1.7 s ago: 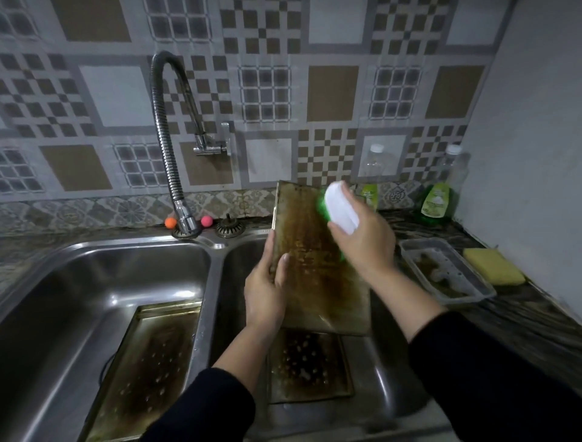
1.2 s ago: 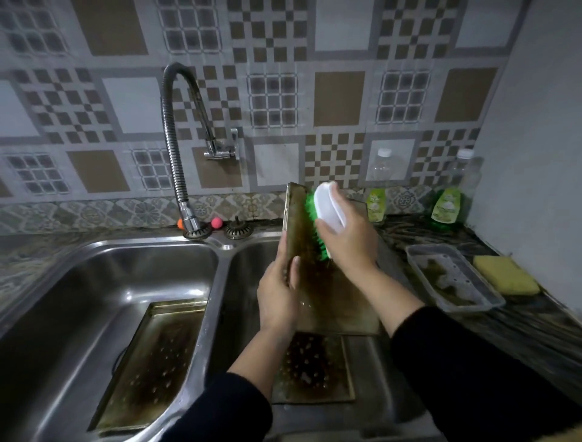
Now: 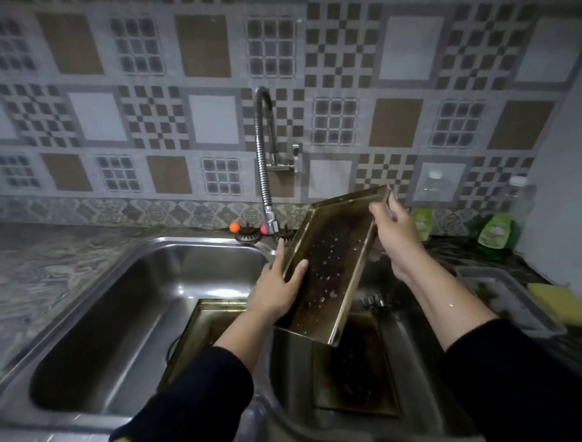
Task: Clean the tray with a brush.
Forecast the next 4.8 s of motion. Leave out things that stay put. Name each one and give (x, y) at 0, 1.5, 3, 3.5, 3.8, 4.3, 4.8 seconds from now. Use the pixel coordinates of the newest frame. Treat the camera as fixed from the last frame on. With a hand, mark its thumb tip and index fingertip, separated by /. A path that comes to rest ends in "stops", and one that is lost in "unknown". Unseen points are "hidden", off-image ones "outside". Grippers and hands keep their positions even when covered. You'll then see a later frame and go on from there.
white scrub brush with green bristles: hidden (326, 329) (493, 286) (404, 293) (371, 313) (367, 285) (386, 291)
stained metal baking tray: (331, 264) (214, 360) (204, 347) stops
stained metal baking tray: (355, 366) (355, 366) (348, 362) (359, 350) (358, 304) (338, 261) (345, 261)
left hand: (305, 259)/(283, 235) (196, 336)/(196, 314) (319, 352)/(298, 336) (338, 330)/(327, 306) (337, 301)/(335, 265) (316, 274)/(312, 233) (324, 273)/(315, 233)
right hand: (373, 203)/(383, 186) (316, 338)/(330, 292) (488, 293)/(493, 256) (398, 298)/(403, 260) (365, 322)/(380, 278) (356, 293)/(381, 251) (376, 294)/(401, 257)

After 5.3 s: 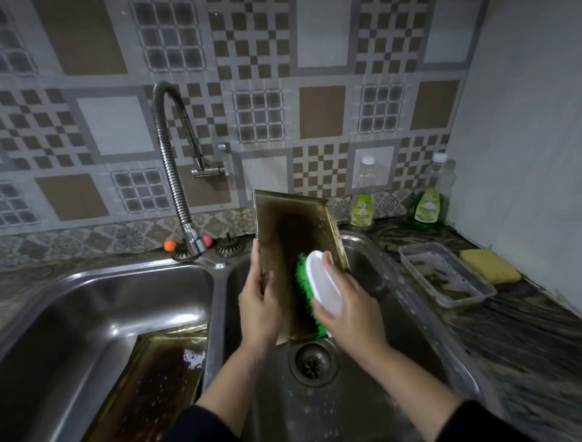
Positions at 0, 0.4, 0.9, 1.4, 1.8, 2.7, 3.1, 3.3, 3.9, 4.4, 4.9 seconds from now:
white scrub brush with green bristles: (318, 288) (284, 273) (311, 230) (348, 235) (379, 239) (311, 208) (303, 266) (355, 206) (284, 234) (261, 298) (284, 351)
stained metal baking tray: (296, 264) (294, 272) (297, 279) (315, 285) (300, 280) (333, 270) (297, 273) (310, 249) (248, 299) (170, 385) (175, 395)
left hand: (272, 272)/(259, 237) (262, 277)/(250, 245) (271, 293)/(266, 243) (284, 287)/(271, 266) (264, 275)/(241, 252) (294, 260)/(284, 235) (267, 270)/(255, 242) (297, 291)/(295, 247) (195, 303)/(173, 276) (108, 402)/(75, 379) (115, 415)/(99, 397)
right hand: (310, 301)/(323, 251) (279, 285)/(292, 232) (293, 224)/(318, 191) (337, 222)/(352, 196) (355, 236)/(365, 211) (306, 213)/(318, 165) (293, 273)/(317, 225) (302, 208)/(339, 178) (265, 229)/(290, 205) (252, 307)/(264, 257) (274, 358)/(278, 307)

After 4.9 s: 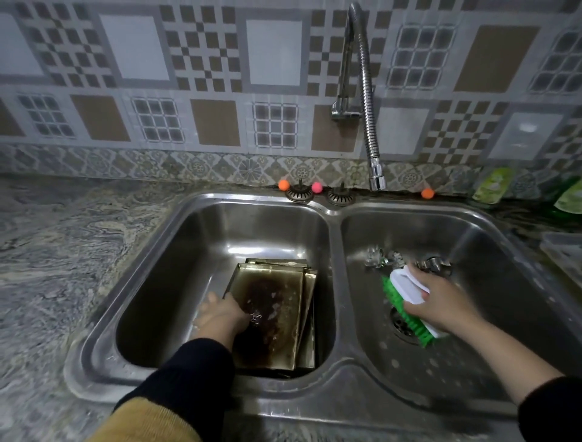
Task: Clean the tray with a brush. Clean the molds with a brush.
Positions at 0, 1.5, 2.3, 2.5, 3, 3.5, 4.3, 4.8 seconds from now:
white scrub brush with green bristles: (411, 303) (564, 251) (495, 269) (468, 270) (479, 269) (466, 281) (427, 262) (424, 290)
stained metal baking tray: (266, 315) (248, 303) stops
figure-shaped metal cookie mold: (375, 258) (368, 256) (445, 278) (431, 273) (451, 276) (424, 274) (346, 258) (277, 302)
left hand: (248, 315)/(232, 298) (390, 269)/(385, 247) (450, 263)/(456, 261) (437, 255)/(445, 253) (451, 265)/(464, 262) (424, 256)/(425, 257) (355, 263)/(343, 237) (280, 314)/(280, 290)
right hand: (401, 306)/(405, 261) (554, 249)/(563, 223) (489, 267)/(495, 232) (464, 271)/(473, 236) (470, 267)/(485, 237) (458, 284)/(463, 244) (419, 257)/(429, 231) (412, 290)/(422, 261)

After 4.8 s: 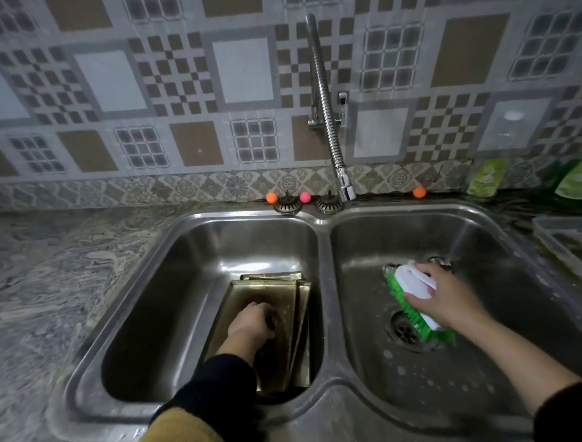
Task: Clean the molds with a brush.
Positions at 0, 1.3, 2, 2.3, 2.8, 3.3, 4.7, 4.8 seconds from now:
white scrub brush with green bristles: (416, 297) (568, 243) (578, 236) (519, 260) (468, 302) (471, 307) (468, 277) (476, 272)
flower-shaped metal cookie mold: (391, 271) (394, 272) (420, 293) (407, 346) (409, 331) (409, 330) (423, 276) (436, 283)
left hand: (273, 332)/(273, 306) (408, 279)/(399, 255) (440, 298)/(424, 288) (425, 366)/(409, 342) (418, 337)/(405, 317) (421, 345)/(411, 318) (433, 280)/(435, 259) (449, 290)/(451, 267)
right hand: (403, 298)/(413, 266) (556, 243)/(565, 214) (567, 237)/(575, 203) (511, 266)/(509, 227) (457, 306)/(455, 269) (461, 310)/(459, 273) (461, 277)/(466, 236) (468, 269)/(475, 233)

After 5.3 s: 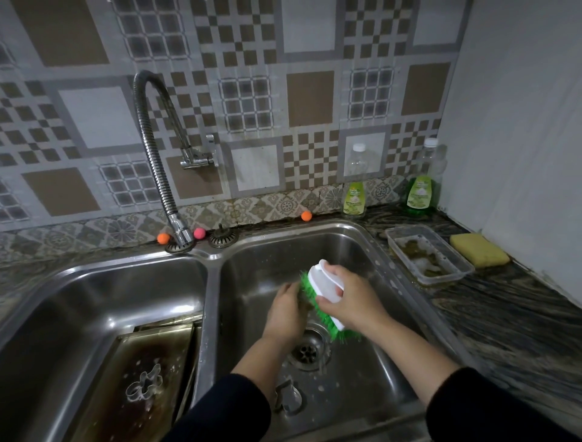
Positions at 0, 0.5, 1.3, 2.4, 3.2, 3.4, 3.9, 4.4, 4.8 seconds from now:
white scrub brush with green bristles: (326, 295) (327, 292) (323, 294) (300, 322) (418, 246) (430, 240) (411, 231) (338, 292) (347, 297)
flower-shaped metal cookie mold: (303, 299) (305, 295) (299, 293) (103, 412) stops
heart-shaped metal cookie mold: (287, 397) (287, 397) (287, 397) (287, 397) (291, 399) (298, 371) (318, 298) (320, 304) (316, 307)
left hand: (306, 298)/(309, 284) (308, 288)/(322, 290) (292, 280)/(303, 294) (123, 409)/(114, 396) (293, 405)/(289, 366) unknown
right hand: (318, 295)/(323, 259) (317, 290)/(324, 256) (315, 289)/(325, 257) (286, 325)/(294, 292) (402, 246)/(404, 218) (416, 238)/(420, 212) (401, 233)/(406, 205) (332, 296)/(329, 260) (339, 294)/(337, 263)

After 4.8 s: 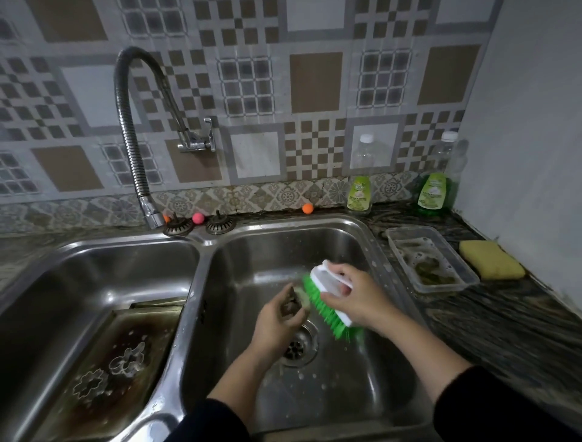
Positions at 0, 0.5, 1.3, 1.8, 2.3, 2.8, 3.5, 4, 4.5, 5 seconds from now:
white scrub brush with green bristles: (330, 297) (327, 301) (305, 314) (287, 303) (275, 312) (319, 291) (413, 250) (412, 248) (416, 250) (319, 278)
heart-shaped metal cookie mold: (295, 304) (303, 305) (277, 305) (161, 304) (135, 329) stops
shiny metal cookie mold: (326, 278) (326, 278) (326, 278) (326, 278) (326, 278) (326, 278) (326, 278) (333, 277) (328, 282) (302, 288)
left hand: (308, 306)/(296, 283) (304, 299)/(315, 292) (281, 304)/(284, 296) (166, 312)/(161, 284) (142, 334)/(139, 310) (193, 282)/(195, 274) (324, 281)/(314, 274) (344, 270)/(327, 282) (327, 261)/(323, 275) (301, 277)/(303, 283)
right hand: (320, 294)/(324, 261) (315, 300)/(315, 262) (294, 321)/(288, 280) (282, 312)/(274, 273) (271, 324)/(265, 286) (306, 298)/(309, 266) (404, 249)/(411, 224) (404, 248)/(411, 221) (406, 252)/(415, 225) (310, 268)/(323, 246)

